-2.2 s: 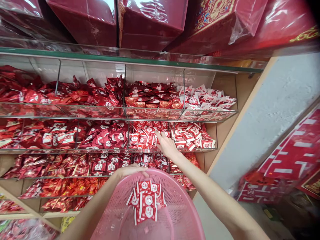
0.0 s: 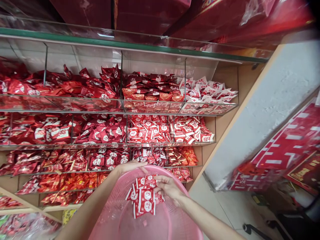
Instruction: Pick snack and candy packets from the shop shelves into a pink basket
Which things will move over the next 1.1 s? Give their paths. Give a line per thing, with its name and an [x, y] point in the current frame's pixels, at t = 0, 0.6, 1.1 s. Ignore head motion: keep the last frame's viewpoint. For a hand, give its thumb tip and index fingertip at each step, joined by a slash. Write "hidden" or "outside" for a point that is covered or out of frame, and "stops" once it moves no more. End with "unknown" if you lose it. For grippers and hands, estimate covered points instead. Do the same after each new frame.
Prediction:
pink plastic basket: [146, 212] [146, 210] [147, 205]

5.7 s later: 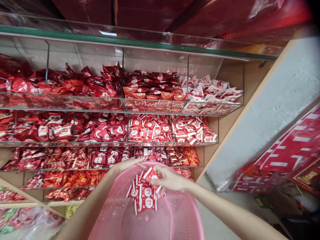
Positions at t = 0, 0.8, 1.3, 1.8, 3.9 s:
red and white candy packet: [150, 176] [149, 200] [149, 203] [147, 207] [149, 205]
right hand: [151, 182]/[151, 178] [153, 197]/[155, 196] [158, 190]/[156, 192] [155, 189]/[154, 194] [158, 135]/[161, 135]

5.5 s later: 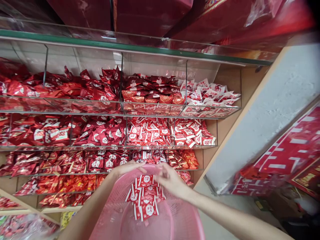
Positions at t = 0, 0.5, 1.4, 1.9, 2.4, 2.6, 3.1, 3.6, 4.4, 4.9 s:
pink plastic basket: hidden hidden [145, 217] [145, 216] [146, 215] [147, 215] [145, 218] [145, 222] [143, 227] [144, 223]
red and white candy packet: hidden [140, 132] [150, 172] [147, 179] [148, 175] [149, 173] [150, 170] [161, 188] [164, 212] [163, 207]
right hand: [154, 177]/[156, 170] [138, 134]/[141, 140] [154, 174]/[157, 177] [151, 174]/[155, 177] [152, 166]/[154, 170] [153, 165]/[155, 169] [150, 172]/[151, 171] [163, 189]/[162, 184] [168, 210]/[162, 205] [165, 198]/[160, 193]

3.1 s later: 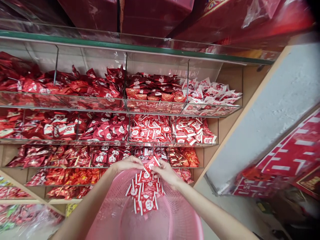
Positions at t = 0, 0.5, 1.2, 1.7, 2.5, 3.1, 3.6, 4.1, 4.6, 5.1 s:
pink plastic basket: [146, 209] [145, 212] [144, 216] [144, 213] [145, 212] [142, 212] [142, 214] [143, 215] [142, 214] [142, 212]
red and white candy packet: [149, 205] [148, 206] [147, 210] [147, 209] [147, 209] [146, 206] [145, 209] [145, 211] stops
red and white candy packet: [151, 165] [161, 182] [163, 205] [163, 201] [164, 201] [162, 197] [159, 198] [164, 198] stops
right hand: [151, 167]/[152, 166] [163, 183]/[162, 178] [168, 204]/[162, 199] [165, 192]/[160, 188] [155, 139]/[158, 137] [164, 220]/[157, 214] [164, 193]/[157, 188] [134, 208]/[136, 207] [145, 200]/[141, 191] [161, 137]/[160, 136]

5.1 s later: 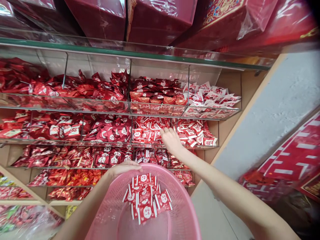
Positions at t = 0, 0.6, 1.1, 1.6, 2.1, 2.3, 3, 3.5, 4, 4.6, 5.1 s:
pink plastic basket: [143, 211] [144, 209] [144, 208] [145, 209] [145, 209] [145, 209] [145, 208] [145, 206] [145, 207] [145, 204] [144, 201]
red and white candy packet: [147, 212] [146, 211] [147, 209] [149, 207] [148, 208] [148, 208] [149, 205] [149, 203] [150, 204] [149, 204] [147, 203]
red and white candy packet: [163, 199] [163, 197] [163, 196] [165, 195] [165, 195] [164, 195] [165, 193] [165, 192] [164, 194] [164, 193] [162, 191]
red and white candy packet: hidden hidden [165, 125] [149, 165] [144, 169] [144, 169] [146, 170] [157, 182] [159, 186] [160, 184] [158, 183]
right hand: [163, 138]/[161, 137] [166, 129]/[164, 127] [168, 129]/[165, 127] [151, 168]/[148, 163] [142, 171]/[141, 169] [142, 171]/[142, 170] [149, 170]/[151, 169] [161, 181]/[160, 175] [168, 185]/[162, 178] [163, 158]/[164, 157] [155, 137]/[160, 130]

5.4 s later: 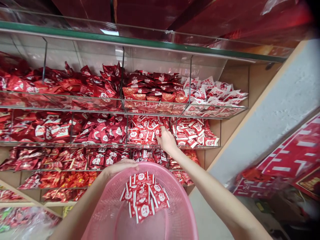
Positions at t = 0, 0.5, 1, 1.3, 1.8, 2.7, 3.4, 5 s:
pink plastic basket: [141, 211] [141, 211] [143, 214] [143, 216] [144, 218] hidden [147, 220] [143, 216]
red and white candy packet: [145, 211] [145, 211] [148, 211] [147, 212] [148, 213] hidden [151, 215] [147, 216]
red and white candy packet: [161, 197] [161, 197] [164, 198] [164, 199] [165, 201] hidden hidden [165, 203]
red and white candy packet: [157, 188] [157, 188] [159, 189] [158, 189] [161, 192] hidden hidden [161, 193]
red and white candy packet: [158, 133] [159, 138] [145, 177] [143, 180] [146, 179] [147, 179] [148, 179] [144, 180]
left hand: [138, 166]/[140, 169] [138, 166]/[140, 168] [142, 172]/[141, 173] [140, 174]/[141, 174] [142, 174]/[140, 174] unknown
right hand: [158, 136]/[160, 129] [161, 142]/[159, 137] [149, 180]/[147, 173] [148, 179]/[148, 181] [152, 174]/[155, 180] [151, 187]/[156, 192] [145, 191]/[148, 188] [153, 133]/[153, 137]

